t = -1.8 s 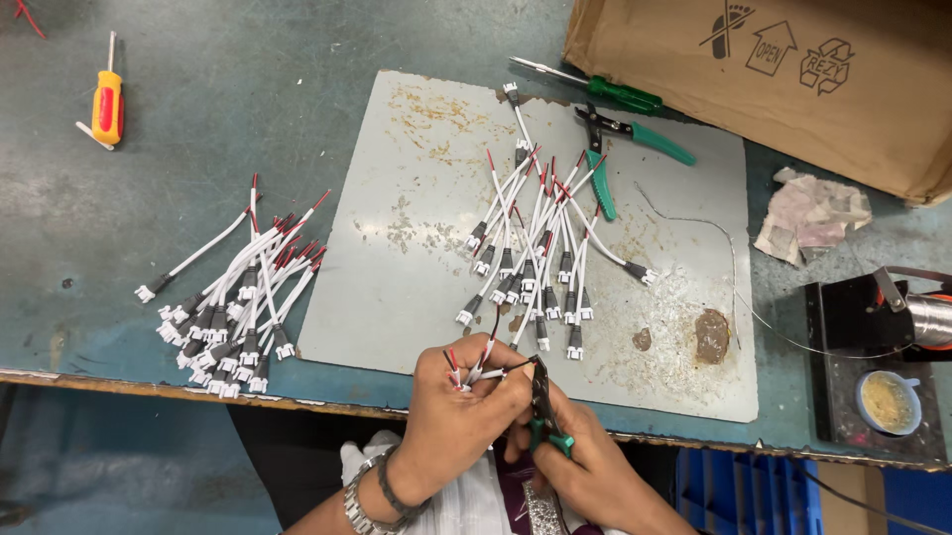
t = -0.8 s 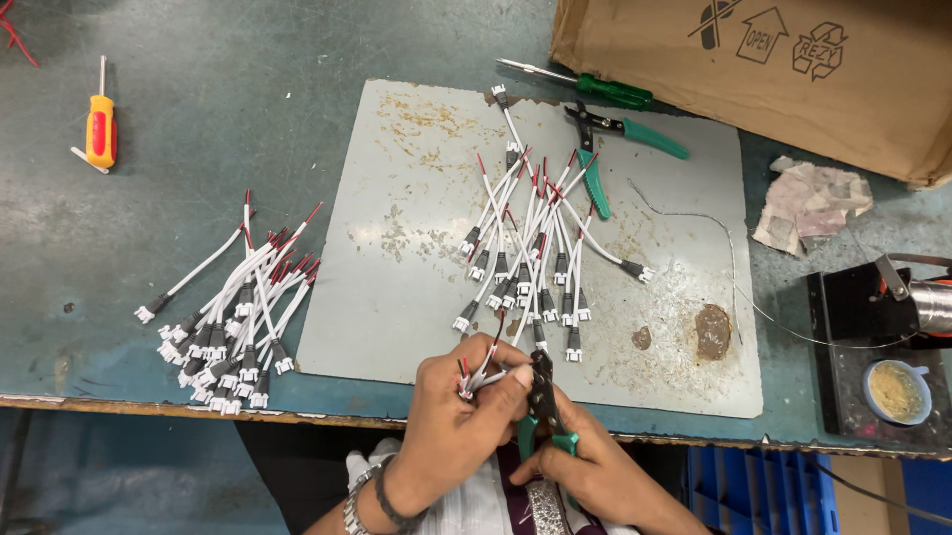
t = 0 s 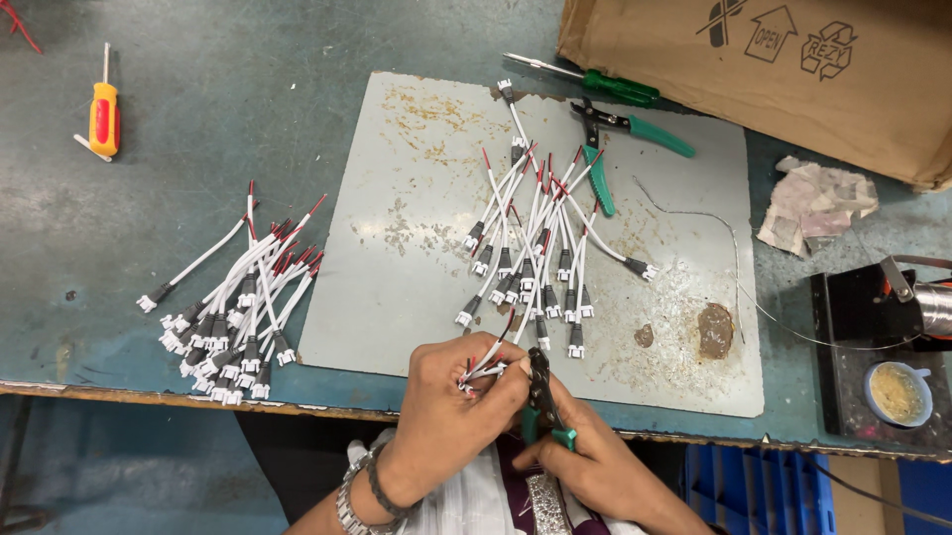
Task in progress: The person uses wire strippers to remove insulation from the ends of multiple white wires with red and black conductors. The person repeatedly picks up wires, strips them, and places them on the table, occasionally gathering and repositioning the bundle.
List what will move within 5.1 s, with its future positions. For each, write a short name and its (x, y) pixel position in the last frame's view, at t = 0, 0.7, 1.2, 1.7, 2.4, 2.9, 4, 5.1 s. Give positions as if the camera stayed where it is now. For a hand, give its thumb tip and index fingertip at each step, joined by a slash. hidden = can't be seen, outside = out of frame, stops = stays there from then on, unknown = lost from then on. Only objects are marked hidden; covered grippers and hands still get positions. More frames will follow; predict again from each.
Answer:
green-handled wire stripper: (543, 403) (546, 408) (545, 405) (547, 412) (585, 400) (637, 410) (564, 421) (563, 419)
small bundle of white wires: (476, 373) (475, 376) (476, 374) (474, 380) (496, 366) (485, 377) (483, 388) (483, 389)
left hand: (520, 367)/(525, 367) (518, 370)/(521, 372) (519, 370)/(527, 371) (532, 369)/(542, 383) (533, 351)/(539, 364) (535, 368)/(545, 355) (540, 384)/(549, 385) (543, 381)/(557, 384)
right hand: (545, 452)/(521, 366) (545, 450)/(518, 375) (546, 443)/(511, 387) (540, 464)/(517, 427) (570, 449)/(550, 401) (601, 440)/(601, 390) (566, 471)/(538, 383) (559, 467)/(530, 417)

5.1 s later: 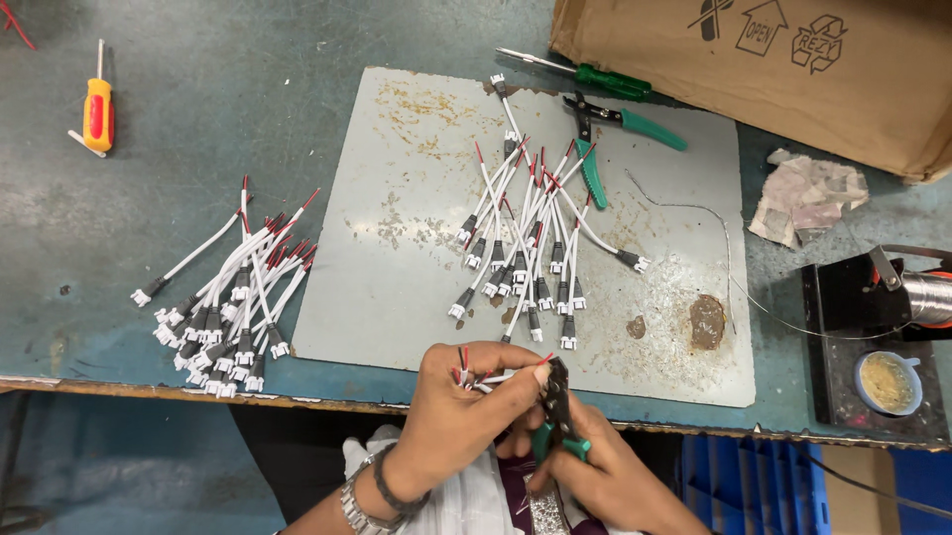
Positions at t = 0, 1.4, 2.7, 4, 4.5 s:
green-handled wire stripper: (558, 412) (558, 413) (557, 412) (601, 388) (591, 399)
small bundle of white wires: (476, 380) (475, 372) (475, 371) (478, 363) (500, 353)
left hand: (536, 372)/(550, 376) (531, 375)/(536, 390) (528, 373)/(530, 393) (497, 326)/(521, 336) (518, 350)/(514, 311)
right hand: (554, 459)/(525, 410) (566, 459)/(531, 382) (563, 449)/(523, 379) (587, 423)/(562, 384) (585, 432)/(553, 390)

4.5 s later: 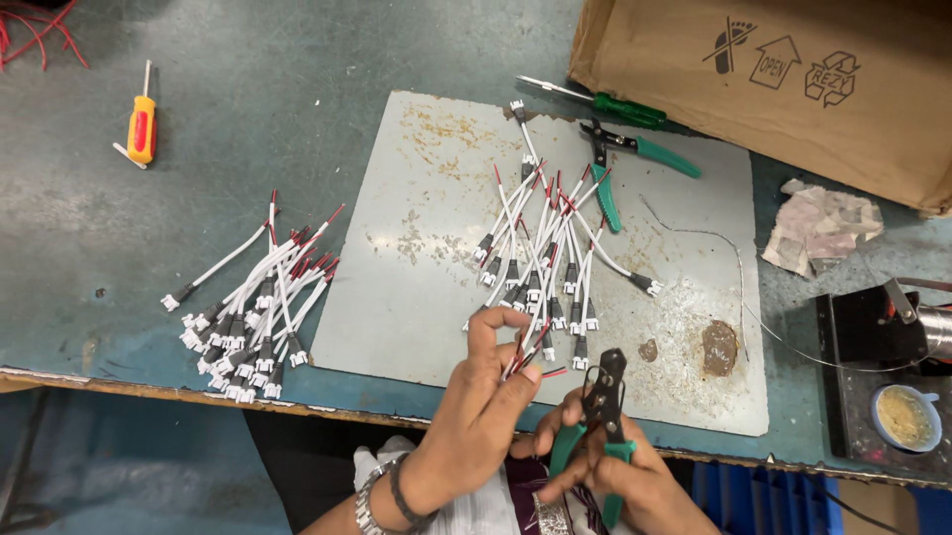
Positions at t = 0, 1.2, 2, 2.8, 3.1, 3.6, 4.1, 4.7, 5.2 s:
green-handled wire stripper: (601, 421) (562, 429) (563, 430) (566, 427) (558, 425) (580, 425) (560, 425) (567, 426) (569, 427)
small bundle of white wires: (512, 370) (494, 394) (496, 391) (496, 392) (489, 389) (486, 388) (496, 388) (497, 414) (503, 421)
left hand: (530, 368)/(527, 329) (544, 392)/(542, 397) (542, 393)/(542, 400) (546, 390)/(548, 398) (540, 388)/(544, 395) (533, 382)/(543, 366) (543, 384)/(547, 378) (551, 387)/(546, 371) (553, 395)/(544, 384)
right hand: (594, 454)/(562, 410) (563, 484)/(545, 399) (572, 480)/(540, 390) (570, 472)/(534, 382) (559, 469)/(525, 408) (570, 472)/(546, 424) (566, 484)/(534, 403) (575, 484)/(558, 393) (569, 474)/(545, 392)

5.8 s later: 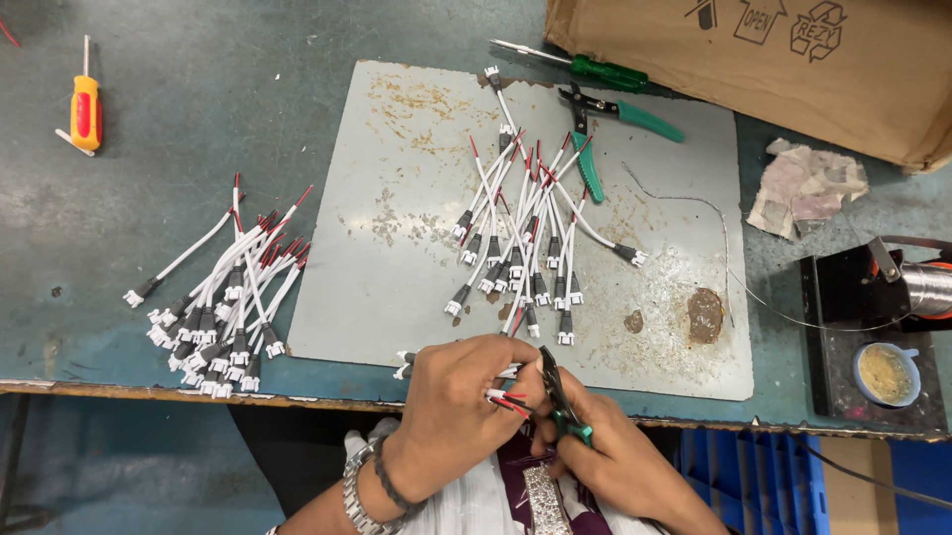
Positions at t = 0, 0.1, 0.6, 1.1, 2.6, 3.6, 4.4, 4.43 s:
small bundle of white wires: (491, 389) (490, 388) (476, 366) (494, 336) (493, 385) (481, 367) (486, 372) (486, 373)
left hand: (536, 367)/(528, 359) (536, 365)/(528, 358) (532, 364)/(540, 360) (507, 325)/(512, 339) (541, 359)/(536, 351) (541, 351)/(552, 352) (534, 353)/(547, 341) (535, 354)/(547, 341)
right hand: (565, 445)/(522, 381) (565, 445)/(521, 368) (555, 461)/(532, 428) (572, 442)/(538, 400) (560, 446)/(532, 357) (554, 456)/(524, 409) (555, 455)/(525, 402) (555, 455)/(525, 400)

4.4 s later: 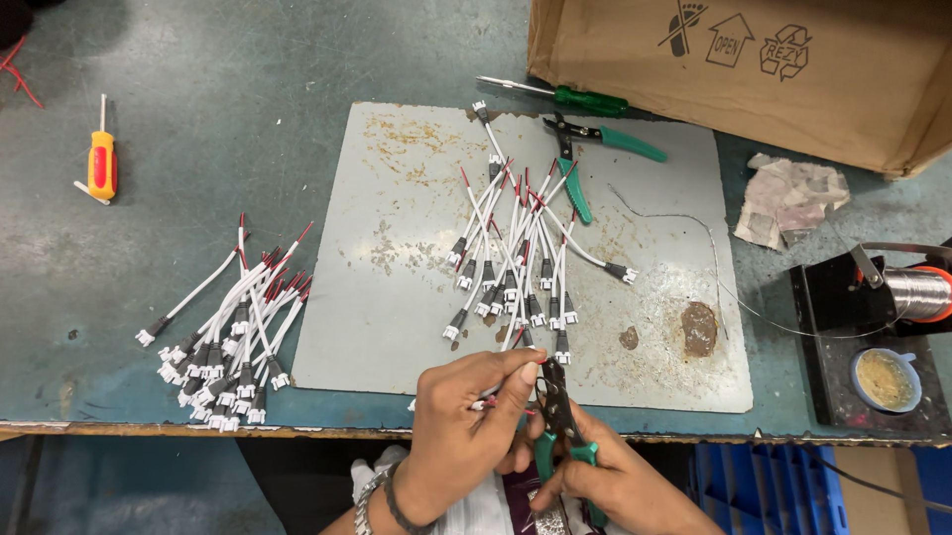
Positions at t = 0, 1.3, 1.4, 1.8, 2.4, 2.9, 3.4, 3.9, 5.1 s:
small bundle of white wires: (485, 395) (485, 391) (485, 389) (484, 385) (473, 386) (461, 395) (454, 381) (496, 366) (470, 382)
left hand: (531, 374)/(544, 361) (530, 390)/(531, 381) (531, 390)/(535, 386) (528, 385)/(534, 386) (529, 382)/(537, 383) (524, 392)/(533, 390) (506, 356)/(513, 361) (502, 361)/(502, 343) (519, 367)/(521, 360)
right hand: (561, 476)/(529, 421) (565, 465)/(530, 378) (566, 464)/(528, 383) (567, 455)/(533, 377) (560, 464)/(522, 414) (550, 486)/(522, 452) (562, 477)/(526, 440) (559, 476)/(527, 429) (547, 473)/(514, 417)

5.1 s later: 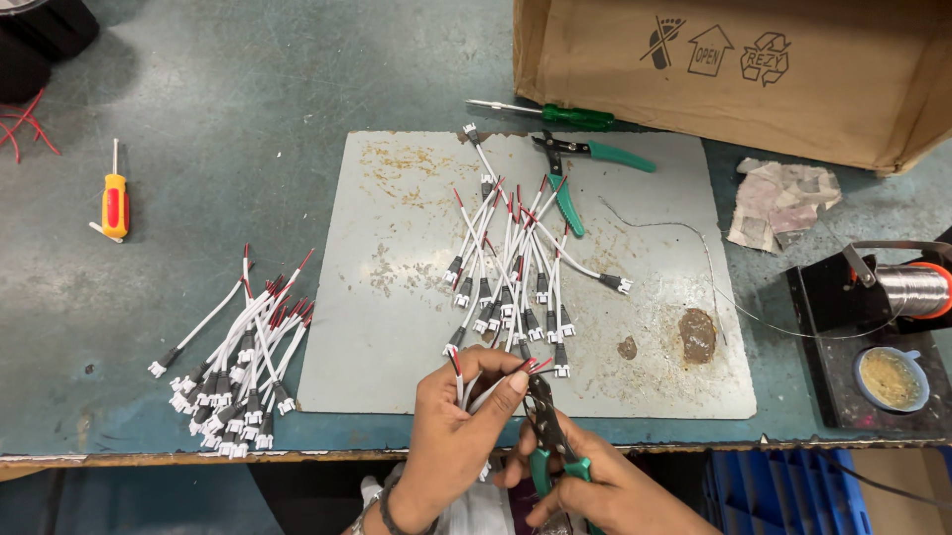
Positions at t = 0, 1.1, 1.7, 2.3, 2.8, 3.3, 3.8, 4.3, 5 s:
green-handled wire stripper: (549, 432) (556, 424) (578, 436) (579, 432) (513, 418) (526, 429) (577, 441) stops
small bundle of white wires: (472, 398) (490, 401) (498, 413) (501, 413) (470, 398) (449, 388) (496, 401) (506, 413) (509, 434)
left hand: (520, 381)/(522, 374) (534, 389)/(526, 383) (540, 398)/(536, 388) (546, 397)/(539, 387) unknown
right hand: (555, 487)/(521, 432) (560, 478)/(535, 395) (585, 487)/(560, 396) (584, 475)/(549, 397) (526, 449)/(519, 414) (528, 463)/(518, 418) (585, 497)/(546, 431) (580, 493)/(554, 408) (585, 492)/(552, 401)

